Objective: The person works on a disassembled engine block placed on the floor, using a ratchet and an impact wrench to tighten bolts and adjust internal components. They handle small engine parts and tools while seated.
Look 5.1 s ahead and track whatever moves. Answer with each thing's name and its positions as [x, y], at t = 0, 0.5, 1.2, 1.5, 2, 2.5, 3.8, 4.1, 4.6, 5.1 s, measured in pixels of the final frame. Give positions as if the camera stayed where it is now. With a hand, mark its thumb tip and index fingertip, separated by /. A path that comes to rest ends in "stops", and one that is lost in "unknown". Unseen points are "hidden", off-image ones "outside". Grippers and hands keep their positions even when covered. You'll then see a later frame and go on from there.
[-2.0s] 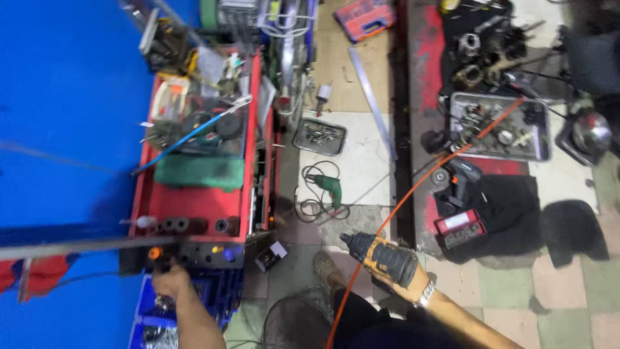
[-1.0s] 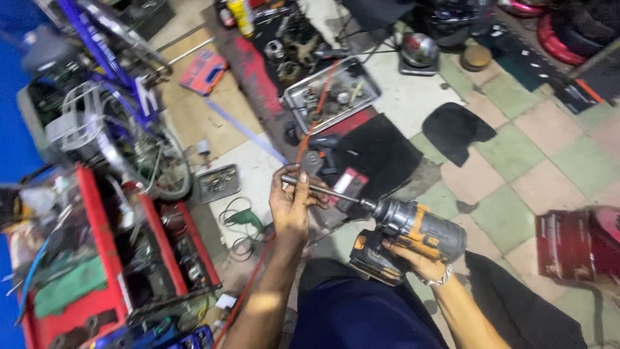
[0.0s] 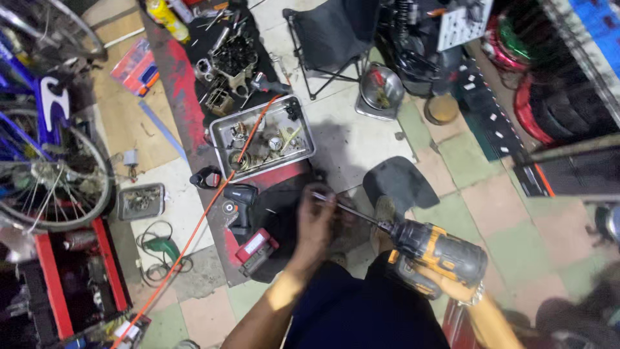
orange and black cordless impact wrench: [438, 258] [426, 250] outside outside [401, 8] [419, 33] [390, 65] [389, 69] [392, 66] [400, 67]
long socket extension bit: [347, 208] [343, 225] outside [375, 22] [333, 84] [378, 87] [377, 108] [378, 110] [377, 110] [372, 88]
open engine crankcase: [232, 56] [232, 56] [232, 56] [232, 56] [232, 56] [318, 86] [305, 90] [304, 88] [307, 91] [316, 96]
left hand: [327, 194]/[324, 190] [308, 223]/[317, 214] [385, 209]/[386, 200] [372, 166]/[372, 159] [317, 111]/[314, 119] [350, 100]/[352, 108] [347, 97]/[348, 104] [346, 98]/[345, 106] [348, 98]/[347, 107] [362, 96]/[347, 102]
right hand: [417, 271]/[415, 244] [420, 267]/[406, 251] outside outside [426, 21]/[407, 19] [437, 31]/[427, 31] [407, 68]/[389, 67] [407, 73]/[391, 76] [412, 72]/[392, 73] [416, 73]/[396, 78]

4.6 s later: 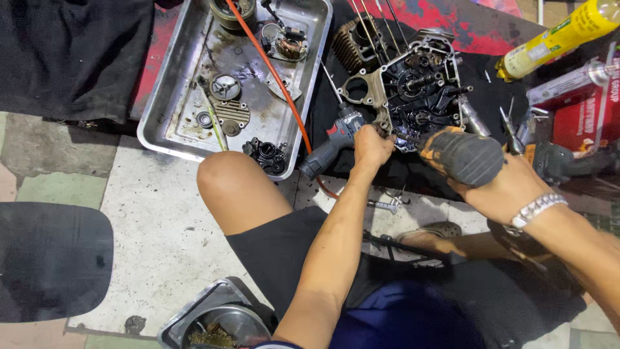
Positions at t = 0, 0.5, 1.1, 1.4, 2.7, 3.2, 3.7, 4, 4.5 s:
orange and black cordless impact wrench: [464, 158] [465, 164] [557, 214] [598, 255] hidden hidden hidden hidden hidden
long socket extension bit: [409, 142] [436, 138] [472, 134] hidden hidden hidden hidden hidden hidden
open engine crankcase: [415, 92] [417, 94] [413, 101] [420, 106] stops
left hand: [395, 136]/[382, 135] [401, 145]/[401, 127] [399, 141]/[397, 132] [400, 143]/[397, 135] [401, 141]/[398, 134] [290, 139]/[281, 136] [283, 151]/[269, 141] [396, 147]/[388, 127] [398, 148]/[387, 131]
right hand: [451, 181]/[451, 162] [454, 183]/[450, 161] [543, 220]/[541, 193] [565, 237]/[568, 215] unknown

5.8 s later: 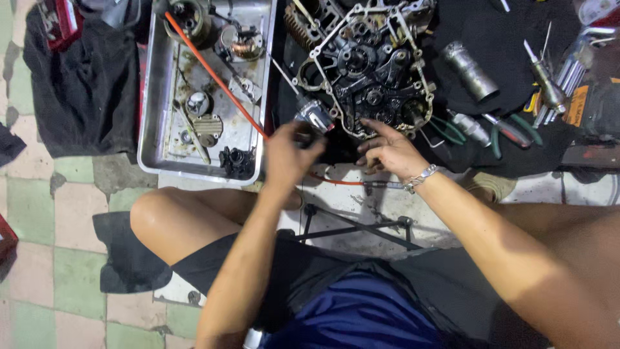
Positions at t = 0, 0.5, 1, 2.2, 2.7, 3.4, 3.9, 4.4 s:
left hand: [322, 140]/[306, 126] [224, 167]/[218, 161] [291, 156]/[284, 148] [327, 150]/[324, 147] [327, 147]/[324, 143] [345, 138]/[343, 131] [352, 124]/[347, 114] [346, 138]/[341, 136]
right hand: [370, 159]/[363, 121] [367, 161]/[365, 124] [366, 168]/[358, 123] [356, 127]/[362, 126] [361, 132]/[366, 131] [372, 141]/[373, 140] [370, 141]/[373, 141] [367, 142]/[368, 141]

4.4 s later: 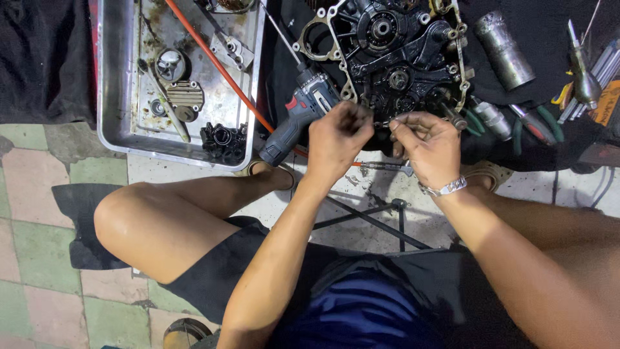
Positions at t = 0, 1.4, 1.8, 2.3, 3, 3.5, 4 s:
left hand: [370, 120]/[363, 116] [219, 107]/[216, 102] [215, 113]/[220, 104] [311, 111]/[305, 100] [368, 96]/[350, 98] stops
right hand: [393, 125]/[393, 123] [360, 134]/[361, 129] [355, 138]/[355, 132] [468, 61]/[480, 31] [444, 47]/[448, 26] stops

